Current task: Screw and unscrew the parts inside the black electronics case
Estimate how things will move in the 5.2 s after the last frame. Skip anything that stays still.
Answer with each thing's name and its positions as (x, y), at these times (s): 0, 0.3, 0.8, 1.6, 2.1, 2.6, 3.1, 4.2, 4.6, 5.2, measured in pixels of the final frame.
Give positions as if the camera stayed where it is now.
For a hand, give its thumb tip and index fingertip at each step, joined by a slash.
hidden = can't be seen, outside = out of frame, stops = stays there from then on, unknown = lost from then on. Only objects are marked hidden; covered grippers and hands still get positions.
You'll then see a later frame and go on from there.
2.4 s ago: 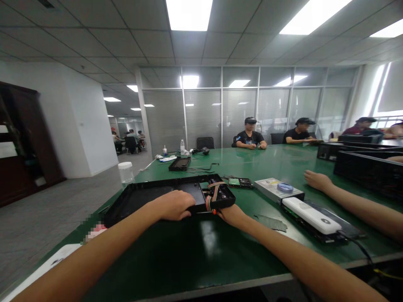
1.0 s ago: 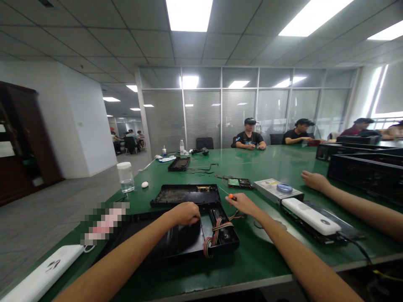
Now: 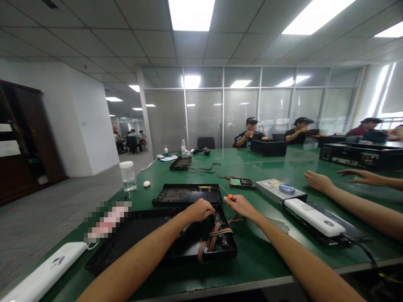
black case panel with ribbon cable: (171, 239) (171, 239) (171, 239) (171, 239) (171, 239) (171, 239) (171, 239) (174, 227) (176, 213) (177, 196)
black case panel with small gold circuit board: (188, 195) (188, 195) (188, 195) (188, 195) (188, 195) (188, 195) (188, 195) (189, 192) (178, 203) (173, 232)
orange-handled screwdriver: (230, 197) (227, 192) (229, 201) (224, 203) (216, 199) (230, 198) (234, 184) (225, 253) (229, 225) (233, 197)
left hand: (214, 213)/(217, 215) (213, 214)/(215, 214) (213, 215)/(215, 214) (211, 215)/(214, 215) (210, 215)/(213, 215) (211, 215)/(215, 215) (198, 213)/(200, 213) (194, 202)/(195, 199) (185, 224)/(184, 223) (202, 234)/(204, 230)
right hand: (225, 199)/(230, 208) (235, 196)/(234, 193) (237, 191)/(236, 194) (227, 195)/(231, 197) (213, 187)/(220, 186) (238, 188)/(238, 194) (246, 184)/(244, 189) (234, 249)/(230, 248) (218, 209)/(213, 206) (233, 199)/(231, 200)

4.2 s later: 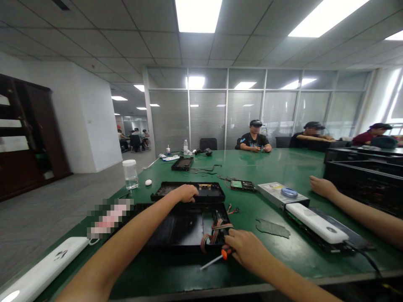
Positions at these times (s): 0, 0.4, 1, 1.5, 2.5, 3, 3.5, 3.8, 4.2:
black case panel with ribbon cable: (174, 226) (176, 211) (178, 195) stops
black case panel with small gold circuit board: (190, 192) (179, 202) (172, 231) stops
orange-handled screwdriver: (224, 254) (229, 226) (234, 198) (231, 199) (230, 199) (225, 189) (227, 198) (230, 197) (226, 203)
left hand: (194, 202)/(196, 199) (185, 222)/(185, 222) (202, 234)/(203, 230) (215, 224)/(216, 224) (212, 215)/(211, 216) (211, 214)/(212, 217) (211, 215)/(211, 219) (210, 215)/(212, 214) (210, 216)/(213, 210)
right hand: (233, 250)/(229, 249) (218, 210)/(213, 207) (233, 201)/(231, 201) (230, 202)/(230, 204) (227, 200)/(231, 204) (233, 191)/(232, 192) (235, 190)/(236, 194) (237, 189)/(239, 193) (233, 193)/(234, 199)

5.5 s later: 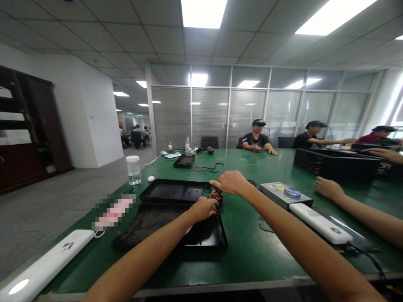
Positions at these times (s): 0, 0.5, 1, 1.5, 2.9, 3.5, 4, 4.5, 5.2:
black case panel with ribbon cable: (181, 192) (181, 192) (181, 192) (181, 192) (181, 212) (174, 225) (179, 226) (178, 227) (173, 231)
black case panel with small gold circuit board: (176, 228) (176, 228) (176, 228) (176, 228) (196, 187) (194, 192) stops
orange-handled screwdriver: (219, 195) (220, 198) (233, 203) (237, 191) hidden (234, 201) (245, 203) (229, 203) (237, 198)
left hand: (214, 213)/(218, 209) (214, 214)/(218, 209) (215, 212)/(220, 209) (219, 221)/(220, 222) (195, 241)/(196, 234) (191, 254)/(187, 242) (193, 208)/(196, 208) (201, 198)/(201, 200) (219, 208)/(218, 209)
right hand: (213, 183)/(222, 185) (217, 189)/(223, 188) (240, 189)/(240, 196) (235, 196)/(239, 198) (231, 205)/(227, 195) (234, 204)/(235, 207) (246, 206)/(251, 207) (228, 208)/(234, 215) (234, 201)/(240, 207)

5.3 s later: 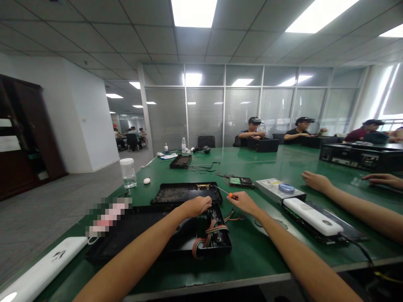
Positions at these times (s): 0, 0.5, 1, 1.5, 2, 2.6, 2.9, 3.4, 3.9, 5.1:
orange-handled screwdriver: (230, 195) (232, 194) (230, 191) (233, 196) (225, 201) (220, 200) (214, 197) (214, 197) (228, 200) (227, 274)
left hand: (211, 206)/(210, 208) (210, 210)/(212, 209) (211, 211)/(212, 213) (210, 213)/(211, 211) (211, 213)/(211, 211) (210, 213)/(212, 212) (209, 213)/(211, 213) (209, 213)/(210, 213) (208, 212)/(211, 213) (197, 205)/(197, 192)
right hand: (228, 198)/(234, 205) (229, 196)/(234, 203) (230, 199)/(229, 194) (241, 182)/(239, 188) (233, 191)/(232, 194) (222, 191)/(228, 192) (209, 185)/(217, 185) (210, 188)/(219, 187) (234, 185)/(234, 193) (230, 263)/(224, 259)

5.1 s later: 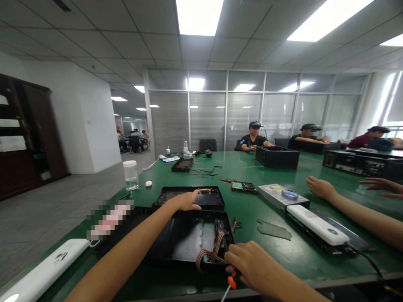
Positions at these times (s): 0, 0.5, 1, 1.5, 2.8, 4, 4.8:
black case panel with ribbon cable: (170, 238) (174, 235) (178, 192) (178, 199) stops
black case panel with small gold circuit board: (190, 198) (189, 196) (179, 218) (176, 238) stops
orange-handled screwdriver: (232, 282) (235, 264) (237, 226) (238, 201) (239, 201) (233, 192) (232, 205)
left hand: (200, 210)/(201, 196) (193, 206)/(193, 203) (182, 246)/(183, 244) (206, 239)/(204, 234) (217, 216)/(215, 217) (214, 218)/(215, 221) (215, 218)/(218, 214)
right hand: (235, 271)/(228, 267) (240, 257)/(236, 256) (222, 210)/(215, 204) (235, 202)/(232, 202) (235, 200)/(234, 204) (235, 201)/(236, 196) (239, 194)/(240, 201)

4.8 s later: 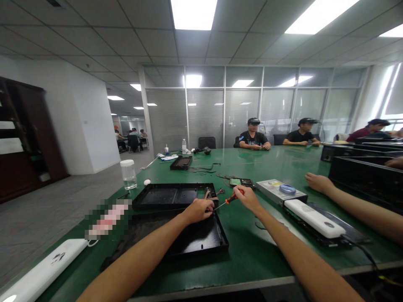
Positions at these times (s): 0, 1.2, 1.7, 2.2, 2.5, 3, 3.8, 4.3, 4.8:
black case panel with ribbon cable: (175, 197) (175, 197) (175, 197) (175, 197) (175, 197) (175, 197) (174, 197) (168, 192) (166, 232)
black case panel with small gold circuit board: (173, 236) (173, 236) (173, 236) (173, 236) (173, 236) (173, 236) (174, 246) (177, 217) (180, 193)
orange-handled screwdriver: (227, 201) (215, 200) (217, 199) (226, 200) (235, 178) (238, 193) (237, 287) (213, 213) (239, 194)
left hand: (211, 214)/(214, 211) (209, 213)/(212, 214) (210, 214)/(212, 213) (210, 214)/(213, 212) (210, 214)/(213, 214) (212, 218)/(214, 219) (179, 211)/(181, 205) (181, 212)/(183, 208) (170, 258)/(171, 254)
right hand: (235, 190)/(236, 197) (217, 189)/(222, 189) (218, 190)/(223, 191) (232, 186)/(237, 195) (244, 180)/(241, 187) (235, 186)/(238, 191) (236, 276)/(235, 276) (216, 214)/(210, 208) (236, 195)/(230, 190)

